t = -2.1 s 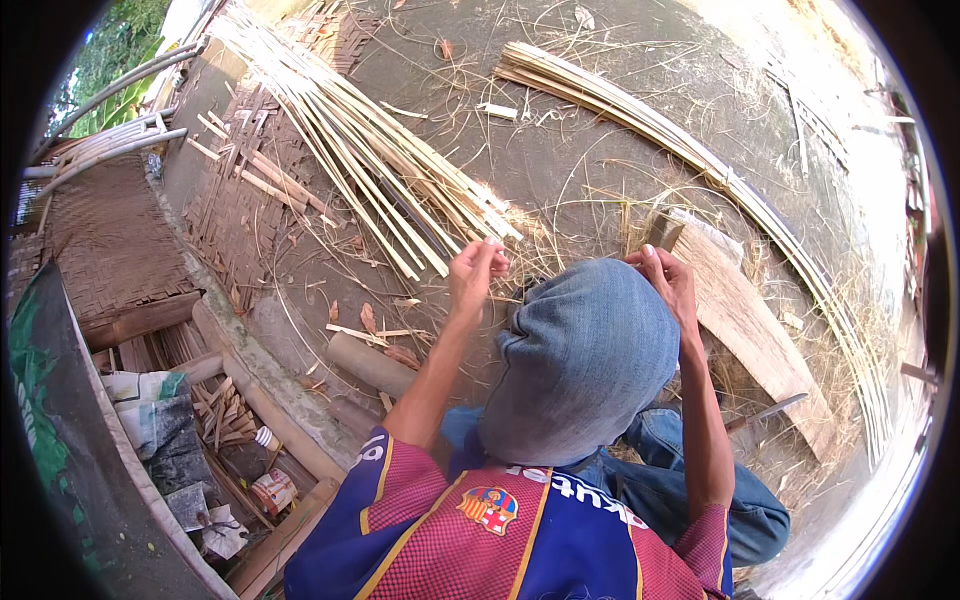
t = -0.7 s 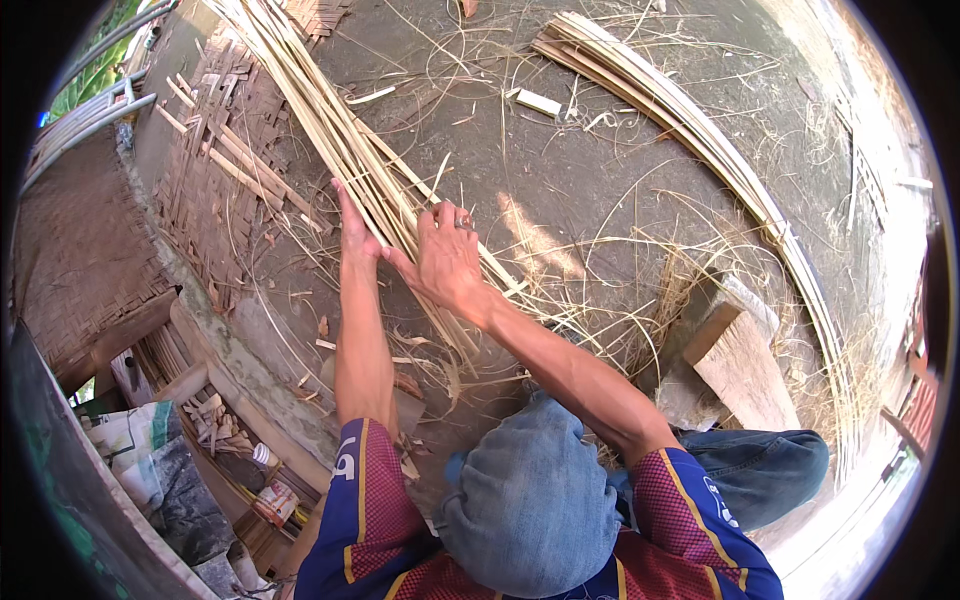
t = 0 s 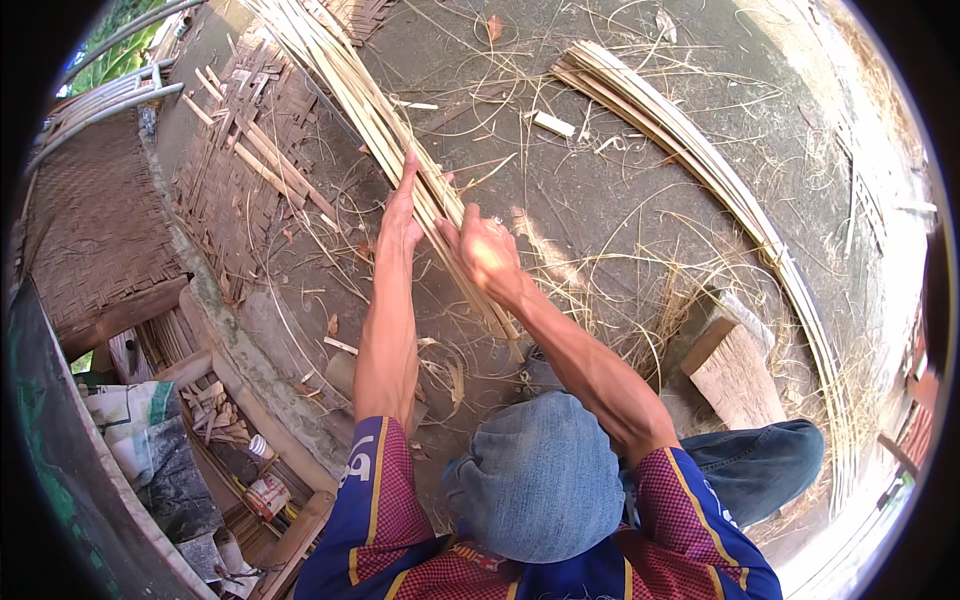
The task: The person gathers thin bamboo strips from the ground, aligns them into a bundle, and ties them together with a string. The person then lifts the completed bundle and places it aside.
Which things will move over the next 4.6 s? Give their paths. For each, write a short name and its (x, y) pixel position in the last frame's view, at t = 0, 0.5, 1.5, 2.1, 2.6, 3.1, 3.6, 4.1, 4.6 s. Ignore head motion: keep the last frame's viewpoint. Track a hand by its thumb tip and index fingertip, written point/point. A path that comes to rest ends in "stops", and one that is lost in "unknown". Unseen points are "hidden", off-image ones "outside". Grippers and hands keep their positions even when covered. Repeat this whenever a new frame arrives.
bundle of thin bamboo strips: (387, 142) (461, 112) (711, 207) (809, 272) (884, 483) (814, 404) (870, 501) (845, 500) (803, 399)
left hand: (412, 156)/(434, 165) (545, 127)/(554, 133) (656, 348)/(654, 332) (500, 46)/(554, 35) (711, 221)/(742, 205) (755, 287)/(765, 285) (761, 299)/(766, 305) (742, 270)/(754, 280) (742, 234)/(755, 247)
right hand: (441, 221)/(470, 232) (576, 247)/(628, 232) (859, 422)/(873, 401) (847, 412)/(861, 379) (798, 511)/(823, 487) (801, 493)/(825, 479) (823, 522)/(844, 510) (818, 510)/(841, 502) (816, 560)/(807, 570)

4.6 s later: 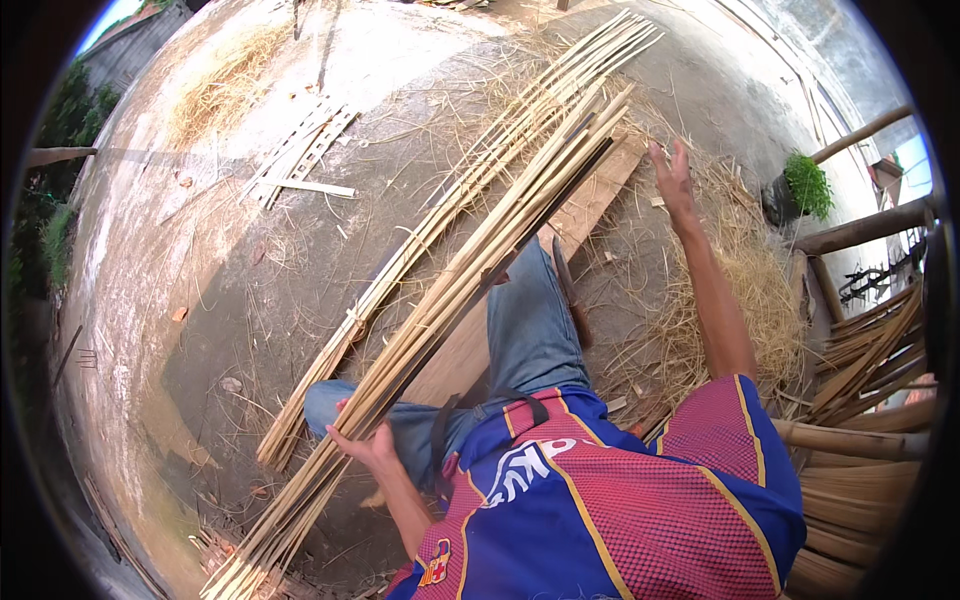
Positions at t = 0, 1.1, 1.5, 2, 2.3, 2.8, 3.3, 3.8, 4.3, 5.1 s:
bundle of thin bamboo strips: (438, 312) (444, 346) (451, 357) (444, 355) (448, 358) (452, 358) (453, 356) (453, 355) (452, 351) (432, 383)
left hand: (325, 429)/(333, 405) (407, 342)/(401, 349) (382, 314)/(374, 337) (428, 358)/(409, 358) (410, 347)/(402, 352) (396, 336)/(389, 341) (390, 335)/(386, 336) (393, 337)/(386, 342) stops
right hand: (650, 147)/(675, 137) (593, 232)/(597, 256) (751, 211)/(739, 206) (560, 213)/(576, 205) (581, 219)/(591, 215) (566, 207)/(578, 209) (558, 187)/(583, 192) (692, 66)/(700, 75) (688, 140)/(710, 127) (534, 188)/(545, 202)

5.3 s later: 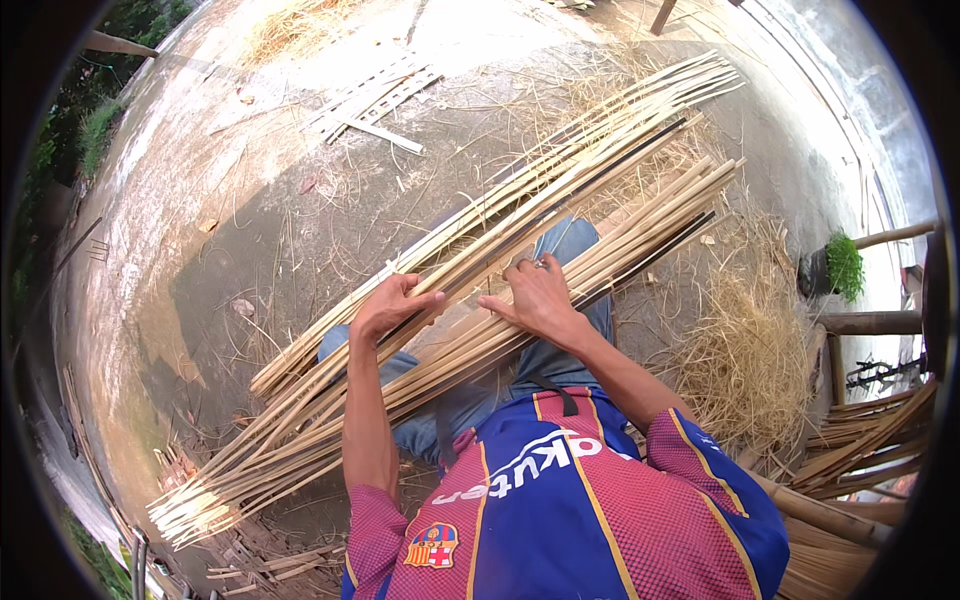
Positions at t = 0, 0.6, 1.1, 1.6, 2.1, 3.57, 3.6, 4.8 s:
bundle of thin bamboo strips: (458, 354) (474, 335) (467, 345) (471, 340) (495, 322) (498, 316) stops
left hand: (444, 299)/(433, 300) (446, 294)/(426, 306) (449, 302)/(444, 311) (453, 300)/(448, 310) (451, 297)/(444, 292) (462, 325)/(443, 337) (463, 325)/(442, 337) (464, 317)/(448, 326)
right hand: (486, 297)/(511, 281) (668, 178)/(654, 184) (853, 101)/(840, 100) (501, 249)/(508, 248) (732, 120)/(747, 126) (704, 169)/(712, 168) (712, 165)/(719, 163) (699, 140)/(699, 153)

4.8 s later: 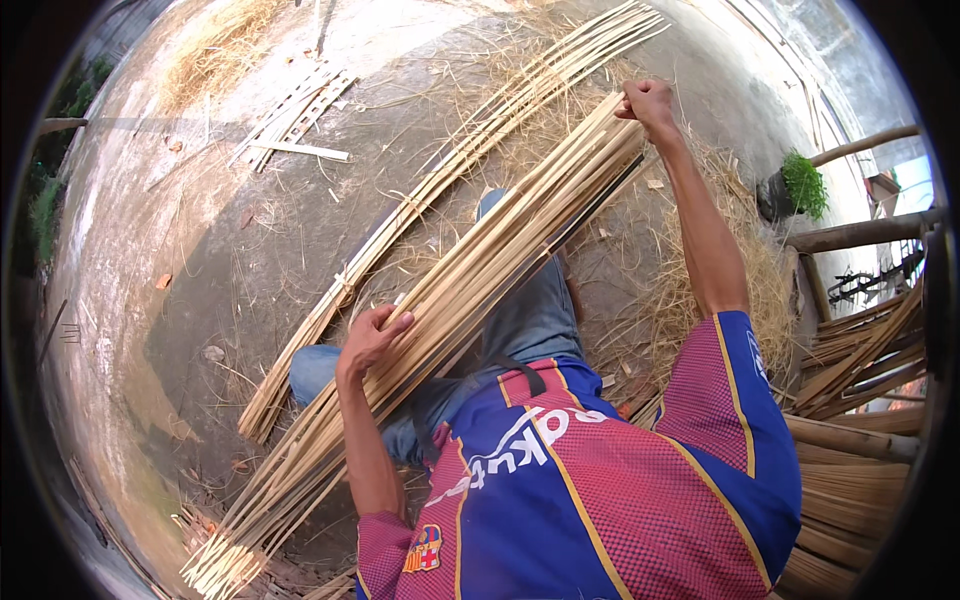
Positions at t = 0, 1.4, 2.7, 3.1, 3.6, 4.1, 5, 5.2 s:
left hand: (413, 316)/(402, 328) (416, 326)/(415, 318) (433, 316)/(407, 295) (431, 307)/(410, 312) (428, 304)/(406, 309) (427, 311)/(408, 306) (440, 333)/(420, 322) (436, 332)/(418, 322)
right hand: (622, 85)/(624, 98) (630, 102)/(635, 112) (581, 129)/(591, 130) (546, 202)/(551, 199) (529, 214)/(540, 207) (723, 122)/(726, 135) (650, 174)/(638, 164) (632, 164)/(622, 161)

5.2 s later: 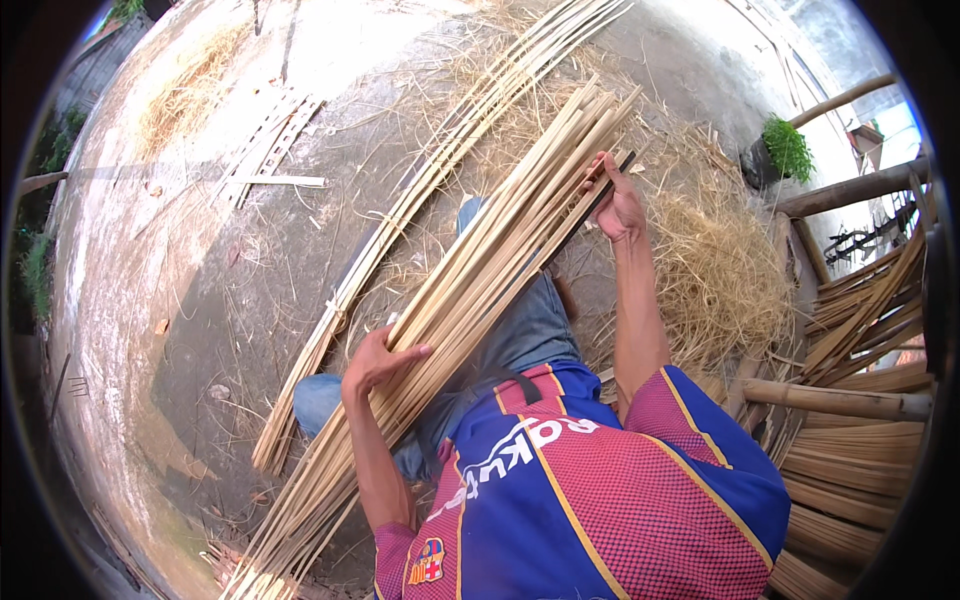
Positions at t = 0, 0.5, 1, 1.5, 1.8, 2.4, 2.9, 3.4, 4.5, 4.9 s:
left hand: (430, 350)/(412, 341) (433, 358)/(415, 339) (432, 357)/(412, 339) (431, 358)/(411, 342) (429, 345)/(417, 340) (426, 343)/(413, 338) (440, 357)/(393, 315) (449, 367)/(396, 312) stops
right hand: (608, 156)/(598, 154) (608, 124)/(605, 131) (631, 159)/(621, 153) (606, 148)/(598, 150) (612, 165)/(613, 172) (611, 113)/(610, 119) (628, 98)/(636, 122) (619, 69)/(620, 106) (556, 99)/(572, 118) (597, 78)/(590, 97)

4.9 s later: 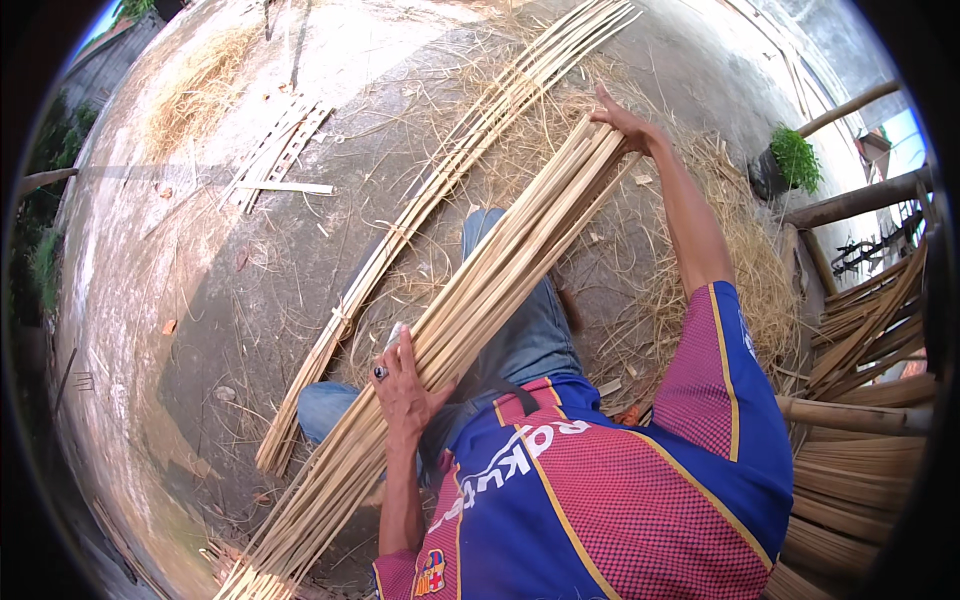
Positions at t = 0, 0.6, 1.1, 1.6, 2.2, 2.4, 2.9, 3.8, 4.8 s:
bundle of thin bamboo strips: (446, 330) (445, 332) (445, 332) (442, 339) (447, 342) (448, 341) (448, 335) (366, 446) (362, 458)
left hand: (450, 382)/(401, 328) (448, 383)/(400, 326) (449, 384)/(403, 327) (452, 386)/(406, 335) (456, 390)/(413, 344) (456, 388)/(414, 342) (454, 385)/(403, 329) (317, 479)/(304, 514) (330, 507)/(318, 471)
right hand: (599, 88)/(593, 107) (601, 92)/(597, 113) (562, 154)/(568, 135) (557, 161)/(560, 162) (564, 169)/(567, 168) (557, 184)/(562, 178) (572, 134)/(579, 126) (504, 283)/(461, 265) (547, 236)/(498, 219)

